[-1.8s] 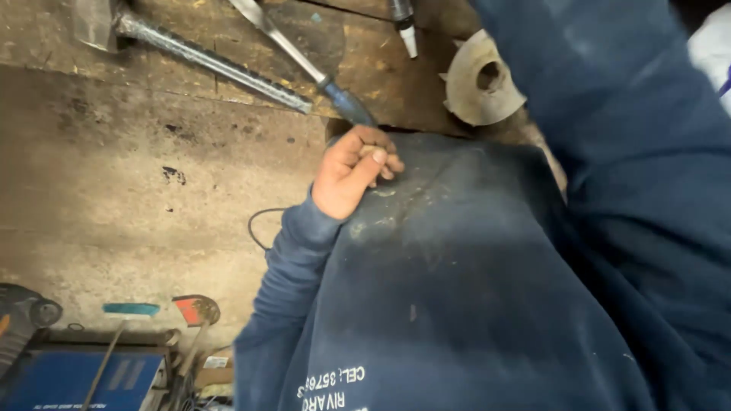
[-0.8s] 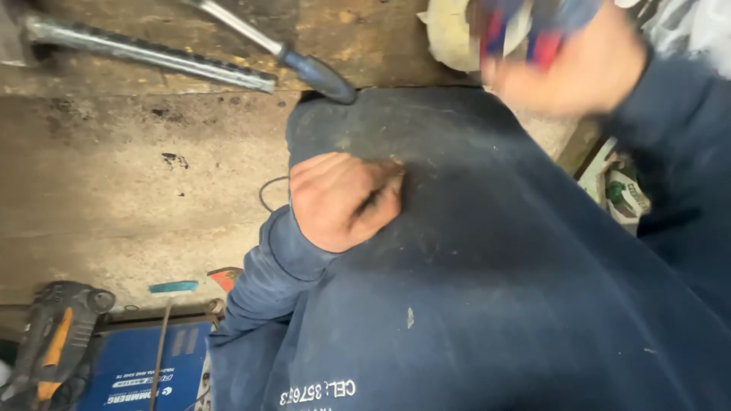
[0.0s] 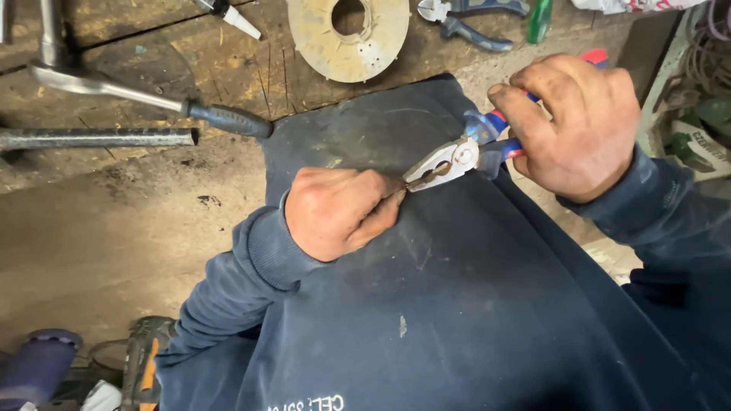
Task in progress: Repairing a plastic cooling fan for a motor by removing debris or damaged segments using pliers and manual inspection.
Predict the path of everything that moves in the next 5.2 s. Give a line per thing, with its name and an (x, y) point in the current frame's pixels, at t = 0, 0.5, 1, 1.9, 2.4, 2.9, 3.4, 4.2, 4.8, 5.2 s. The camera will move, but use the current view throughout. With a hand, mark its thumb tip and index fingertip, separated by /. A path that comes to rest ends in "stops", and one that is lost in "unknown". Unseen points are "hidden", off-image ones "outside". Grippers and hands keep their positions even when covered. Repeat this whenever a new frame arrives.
red and blue combination pliers: (485, 144) (482, 138) (484, 138) (478, 130) (478, 131) (484, 35) (462, 9) hidden hidden hidden
short copper wire: (407, 185) (397, 181) (399, 180) (395, 173) (395, 174) (388, 170) (354, 145) (387, 118) (394, 121) (392, 129)
left hand: (397, 195)/(389, 193) (392, 194)/(382, 190) (395, 194)/(384, 189) (387, 180)/(375, 190) (388, 182)/(375, 193) (379, 177)/(376, 172) (345, 152)/(346, 142) (363, 142)/(376, 114) (385, 130)/(391, 126) (383, 138)/(382, 127)
right hand: (511, 133)/(495, 87) (511, 113)/(498, 87) (516, 111)/(507, 89) (517, 111)/(491, 71) (518, 103)/(500, 82) (524, 65)/(520, 31) (457, 2)/(468, 1) (401, 119)/(412, 112) (403, 119)/(406, 110) (405, 126)/(404, 120)

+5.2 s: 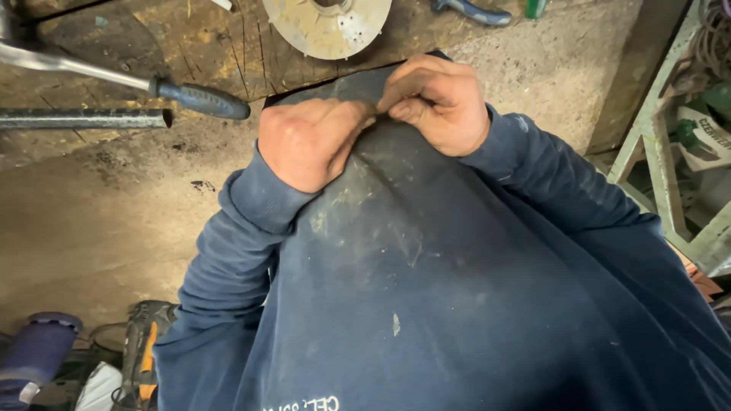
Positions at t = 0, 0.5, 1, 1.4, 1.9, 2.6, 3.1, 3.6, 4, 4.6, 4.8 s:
off-white plastic cooling fan: (327, 15) (327, 15) (327, 15) (327, 15) (327, 15) (327, 15) (327, 15) (367, 27) (363, 71) stops
short copper wire: (378, 113) (374, 145) (382, 157) (380, 152) (376, 150) (379, 156) (377, 142) (407, 71) (413, 106) (364, 75) (365, 72)
left hand: (367, 123)/(366, 112) (345, 145)/(353, 135) (350, 154)/(358, 148) (351, 155)/(356, 149) (341, 144)/(348, 137) (364, 158)/(368, 149) (360, 141)/(362, 134) (339, 59)/(346, 31) (322, 75)/(317, 70) (323, 84)/(319, 73) (328, 86)/(323, 76)
right hand: (392, 110)/(391, 104) (388, 149)/(387, 136) (398, 165)/(396, 153) (397, 154)/(395, 149) (397, 154)/(388, 147) (391, 146)/(392, 148) (390, 142)/(389, 136) (420, 79)/(419, 77) (420, 113)/(426, 114) (375, 90)/(377, 91) (377, 88)/(379, 89)

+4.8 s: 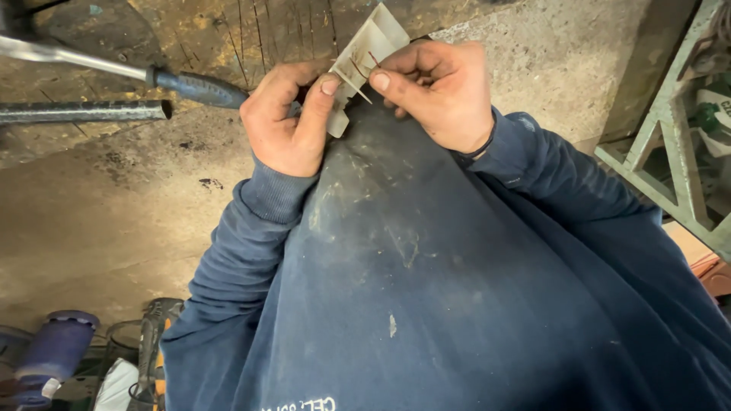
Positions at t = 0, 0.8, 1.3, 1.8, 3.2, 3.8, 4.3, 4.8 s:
off-white plastic cooling fan: (361, 62) (363, 63) (359, 50) (367, 45) (355, 36) (363, 38) (366, 46) (363, 47)
short copper wire: (368, 63) (369, 61) (373, 59) (379, 50) (364, 19) (371, 14) (353, 15) (359, 11)
left hand: (329, 79)/(324, 69) (332, 80)/(329, 67) (346, 92)/(340, 76) (350, 89)/(343, 74) (326, 59)/(320, 48) (336, 61)/(331, 51) (340, 62)/(333, 58) (341, 62)/(332, 59)
right hand: (380, 79)/(383, 80) (380, 75)/(384, 76) (386, 67)/(382, 72) (387, 57)/(390, 68) (375, 26)/(381, 14) (383, 15)/(393, 2) (372, 18)/(369, 9) (368, 23)/(370, 2)

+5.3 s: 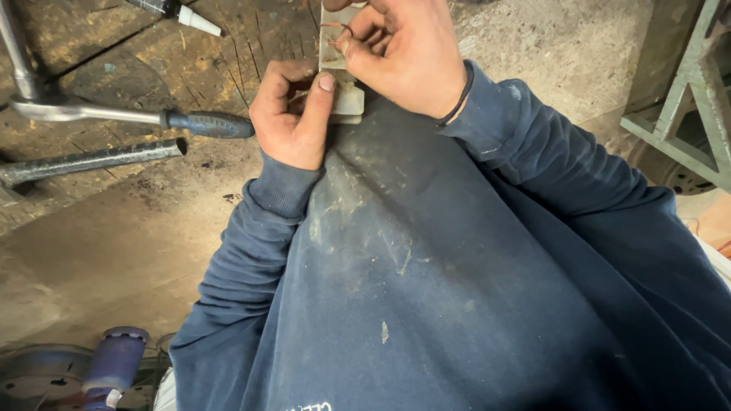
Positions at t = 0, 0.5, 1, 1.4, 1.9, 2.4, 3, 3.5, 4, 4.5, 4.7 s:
off-white plastic cooling fan: (337, 63) (339, 61) (337, 56) (336, 55) (321, 60) (312, 60) (318, 54) (322, 51) (315, 54) (322, 52) (322, 50)
short copper wire: (340, 30) (340, 30) (340, 38) (350, 40) (343, 71) (344, 82) (345, 80) hidden hidden hidden hidden
left hand: (324, 78)/(317, 77) (326, 81)/(318, 77) (335, 87)/(324, 77) (344, 93)/(334, 76) (333, 89)/(330, 85) (333, 91)/(332, 89) (335, 85)/(334, 82) (338, 82)/(336, 81) (338, 85)/(336, 84) (341, 86)/(340, 85) (335, 90)/(333, 85)
right hand: (346, 38)/(338, 10) (350, 38)/(343, 11) (352, 43)/(350, 23) (364, 57)/(366, 47) (355, 75)/(355, 65) (355, 70)/(363, 69) (356, 67)/(357, 54) (363, 61)/(366, 51) (364, 68)/(370, 59) (372, 74)/(370, 62) (367, 80)/(367, 62)

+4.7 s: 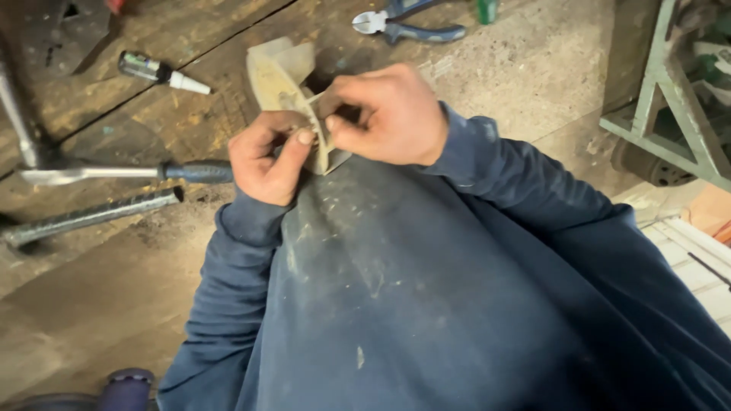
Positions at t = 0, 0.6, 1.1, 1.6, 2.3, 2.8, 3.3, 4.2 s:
off-white plastic cooling fan: (290, 98) (291, 99) (296, 98) (302, 96) (291, 105) (285, 109) (281, 108) (259, 92)
short copper wire: hidden (317, 127) (320, 129) (318, 127) hidden hidden (300, 134) (268, 99)
left hand: (305, 131)/(304, 127) (305, 133)/(303, 130) (310, 133)/(307, 128) (316, 138)/(311, 123) (305, 128)/(306, 144) (300, 129)/(296, 146) (305, 152)/(302, 136) (280, 147)/(265, 118)
right hand: (331, 122)/(330, 107) (331, 122)/(331, 111) (343, 124)/(334, 109) (348, 123)/(342, 109) (336, 160)/(332, 123) (342, 164)/(327, 130) (345, 161)/(324, 137) (335, 172)/(297, 111)

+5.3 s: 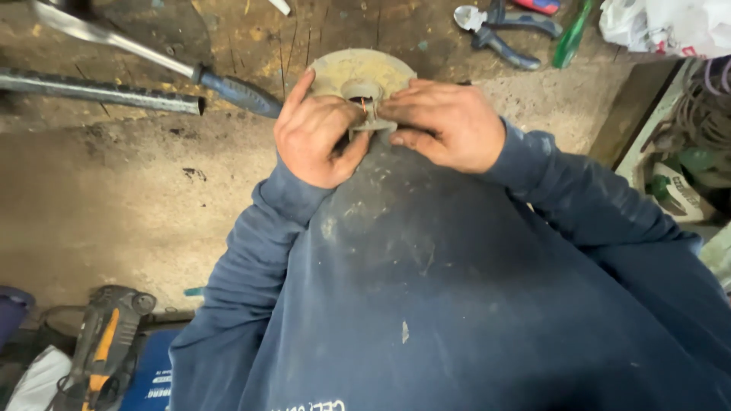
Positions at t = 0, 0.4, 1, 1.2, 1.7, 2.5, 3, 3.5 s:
off-white plastic cooling fan: (359, 89) (360, 83) (336, 74) (332, 73) (331, 69) (338, 76) (333, 76) (347, 76)
left hand: (361, 128)/(358, 114) (364, 119)/(357, 104) (331, 116)/(328, 95) (330, 118)/(330, 97) (337, 115)/(335, 98) (336, 122)/(331, 101) (337, 127)/(332, 103) (346, 127)/(346, 107)
right hand: (395, 140)/(385, 111) (397, 117)/(387, 89) (362, 84)/(339, 80) (365, 90)/(344, 89) (351, 110)/(352, 97) (369, 97)/(345, 82) (364, 110)/(347, 105) (358, 112)/(375, 122)

